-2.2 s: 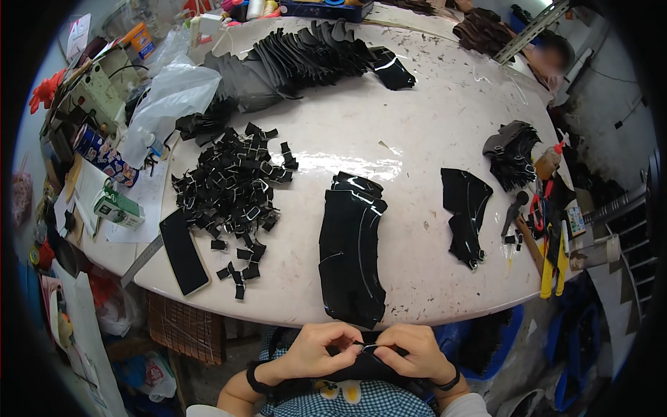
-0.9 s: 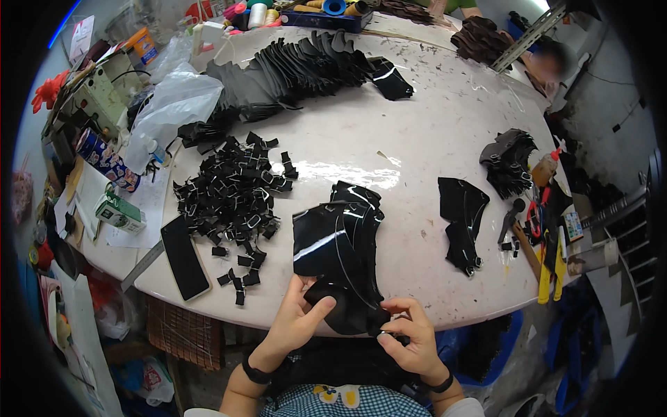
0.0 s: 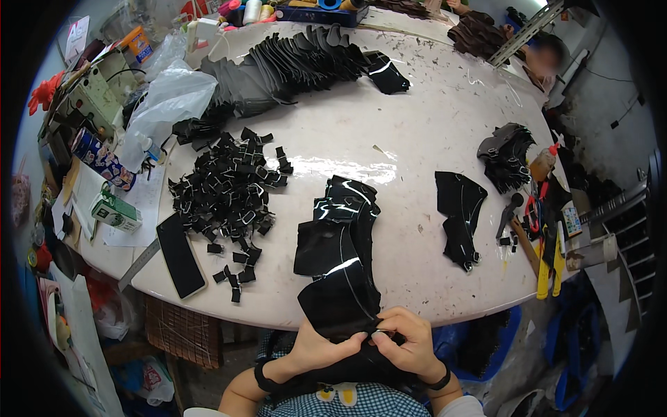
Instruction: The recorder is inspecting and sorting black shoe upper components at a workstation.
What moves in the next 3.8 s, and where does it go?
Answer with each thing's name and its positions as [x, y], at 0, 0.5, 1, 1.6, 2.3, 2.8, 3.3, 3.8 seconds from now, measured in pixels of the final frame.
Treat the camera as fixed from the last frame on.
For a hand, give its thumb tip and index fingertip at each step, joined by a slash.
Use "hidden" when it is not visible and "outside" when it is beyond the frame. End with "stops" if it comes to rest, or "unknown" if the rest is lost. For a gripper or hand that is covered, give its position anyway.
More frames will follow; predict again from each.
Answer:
glossy black shoe upper piece: [337, 278] [343, 279] [390, 273] [331, 293] [338, 279] [365, 274] [460, 215] [465, 219]
left hand: [363, 336]/[362, 312] [364, 339]/[366, 323] [353, 335]/[368, 317] [360, 343]/[366, 320] [358, 334]/[362, 313] [366, 346]/[370, 324] [360, 343]/[366, 331] [270, 285]/[267, 278]
right hand: [373, 336]/[376, 328] [375, 334]/[380, 321] [379, 334]/[384, 317] [371, 339]/[376, 328] [382, 335]/[389, 330] [388, 320]/[398, 311] [459, 239]/[475, 227] [481, 231]/[487, 227]

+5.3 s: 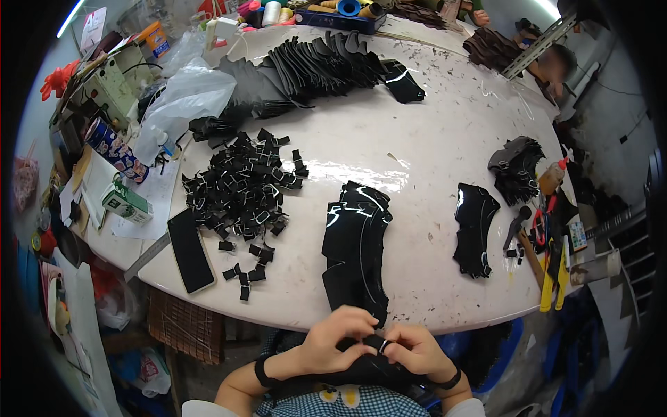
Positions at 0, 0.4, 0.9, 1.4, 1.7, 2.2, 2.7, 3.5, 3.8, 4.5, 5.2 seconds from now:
glossy black shoe upper piece: [354, 261] [354, 261] [354, 261] [352, 263] [348, 282] [350, 286] [350, 288] [357, 297] [420, 273] [335, 296] [349, 279]
black strap with metal buckle: [379, 345] [378, 349] [377, 338] [387, 331] [385, 341] [380, 340] [380, 342] hidden hidden [380, 326] [383, 324]
left hand: [371, 346]/[373, 327] [371, 347]/[371, 344] [362, 330]/[361, 317] [347, 302]/[332, 285] [342, 305]/[326, 288] [370, 342]/[372, 309] [370, 345]/[370, 312] [369, 343]/[374, 325] [365, 338]/[377, 322] [361, 337]/[373, 317] [365, 333]/[372, 312]
right hand: [384, 349]/[385, 351] [375, 359]/[387, 353] [383, 341]/[386, 339] [393, 333]/[396, 332] [389, 339]/[391, 334] [385, 343]/[389, 338] [384, 343]/[389, 338] [371, 331]/[378, 320] [381, 329]/[388, 317] [374, 334]/[381, 321] [380, 326]/[396, 314]

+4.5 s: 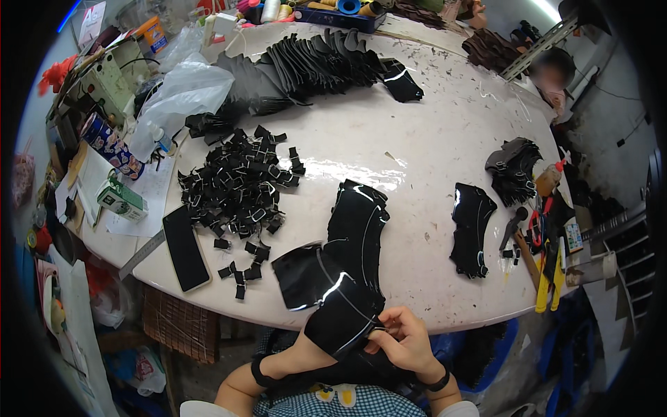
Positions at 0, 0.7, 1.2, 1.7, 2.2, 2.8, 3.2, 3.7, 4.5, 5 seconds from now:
glossy black shoe upper piece: [331, 295] [346, 278] [347, 278] [428, 242] [472, 228] stops
black strap with metal buckle: [377, 326] [380, 324] [383, 330] hidden hidden [484, 268] stops
black strap with metal buckle: [262, 254] [262, 254] [262, 254] [262, 254] [262, 254] [305, 309] [368, 337] [375, 338] [379, 347] [390, 338]
left hand: [358, 337]/[370, 317] [362, 333]/[369, 311] [363, 327]/[368, 312] [366, 335]/[374, 316] [301, 287]/[299, 280] [292, 302]/[291, 303] [358, 346]/[364, 343] [370, 356]/[374, 345] [368, 348]/[374, 343] [341, 285]/[325, 257]
right hand: [370, 334]/[377, 320] [377, 326]/[393, 314] [384, 329]/[396, 323] [443, 299]/[448, 291] [489, 257]/[501, 248] [431, 305]/[434, 301] [379, 358]/[382, 356] [379, 337]/[378, 350] [369, 353]/[375, 345] [390, 341]/[397, 341]

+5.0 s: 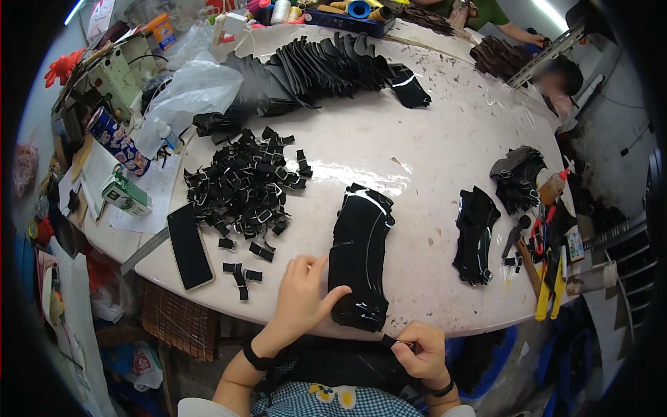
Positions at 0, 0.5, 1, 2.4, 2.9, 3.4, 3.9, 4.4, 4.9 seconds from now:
glossy black shoe upper piece: [359, 256] [360, 257] [359, 268] [362, 284] [408, 278] [344, 299] [350, 278] [352, 275] [349, 280]
black strap with metal buckle: [392, 342] [388, 338] [387, 337] [387, 335] [387, 332] [387, 329] [388, 325] [382, 330] [382, 334]
left hand: [345, 288]/[329, 260] [348, 289]/[330, 280] [351, 310]/[342, 295] [373, 337]/[377, 323] [366, 331]/[378, 318] [370, 336]/[376, 317] [362, 347]/[373, 319] [368, 326]/[371, 320] [370, 332]/[369, 315]
right hand: [392, 345]/[398, 345] [386, 342]/[393, 341] [387, 340]/[392, 336] [382, 332]/[391, 324] [383, 329]/[388, 317] [376, 337]/[378, 324] [378, 327]/[394, 318] [384, 331]/[392, 327] [381, 331]/[388, 316]

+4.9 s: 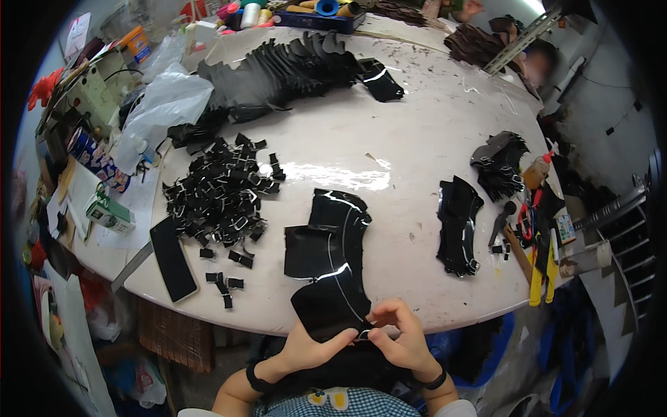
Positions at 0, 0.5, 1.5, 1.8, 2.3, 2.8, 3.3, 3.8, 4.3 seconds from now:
glossy black shoe upper piece: [327, 281] [475, 211] [458, 223] stops
black strap with metal buckle: [365, 335] hidden hidden hidden [476, 263] stops
black strap with metal buckle: [225, 280] [225, 280] [237, 288] [300, 312] [353, 335] [363, 342] [372, 335] [372, 323] [369, 328]
left hand: [355, 333]/[353, 315] [358, 334]/[364, 312] [245, 286]/[240, 280] [303, 303]/[304, 298] [350, 332]/[356, 323] [356, 342]/[360, 335] [335, 301]/[327, 287] [325, 277]/[314, 274] [328, 283]/[319, 270]
right hand: [366, 331]/[372, 315] [475, 251]/[478, 247] [440, 286]/[438, 282] [381, 334]/[381, 332] [355, 337]/[357, 340] [363, 342]/[367, 341] [372, 337]/[378, 337] [377, 324]/[381, 324] [370, 321]/[371, 321]

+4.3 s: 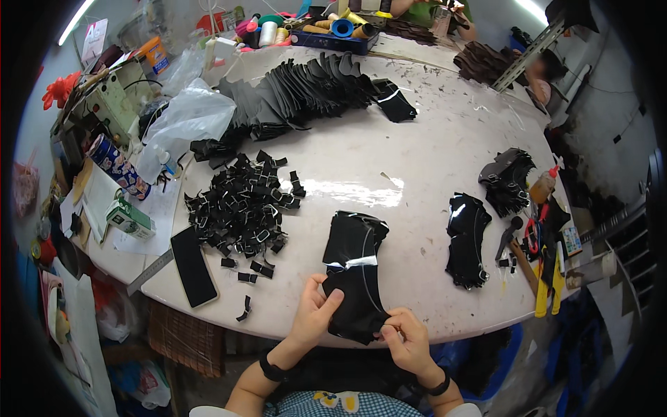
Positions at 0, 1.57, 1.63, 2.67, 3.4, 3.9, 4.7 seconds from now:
glossy black shoe upper piece: [353, 279] [532, 273] [489, 279] [337, 283] [346, 284] [341, 276] [438, 248]
black strap with metal buckle: [381, 335] hidden hidden [371, 314] [386, 320] [376, 324] hidden
left hand: [344, 293]/[335, 281] [364, 329]/[368, 305] [364, 333]/[368, 307] [358, 320]/[360, 304] [356, 334]/[365, 315] [357, 321]/[363, 312] [368, 335]/[374, 318]
right hand: [382, 329]/[383, 329] [509, 306]/[515, 296] [471, 324]/[478, 311] [365, 323]/[365, 312] [371, 326]/[380, 312] [375, 325]/[382, 322] [452, 285]/[453, 280]

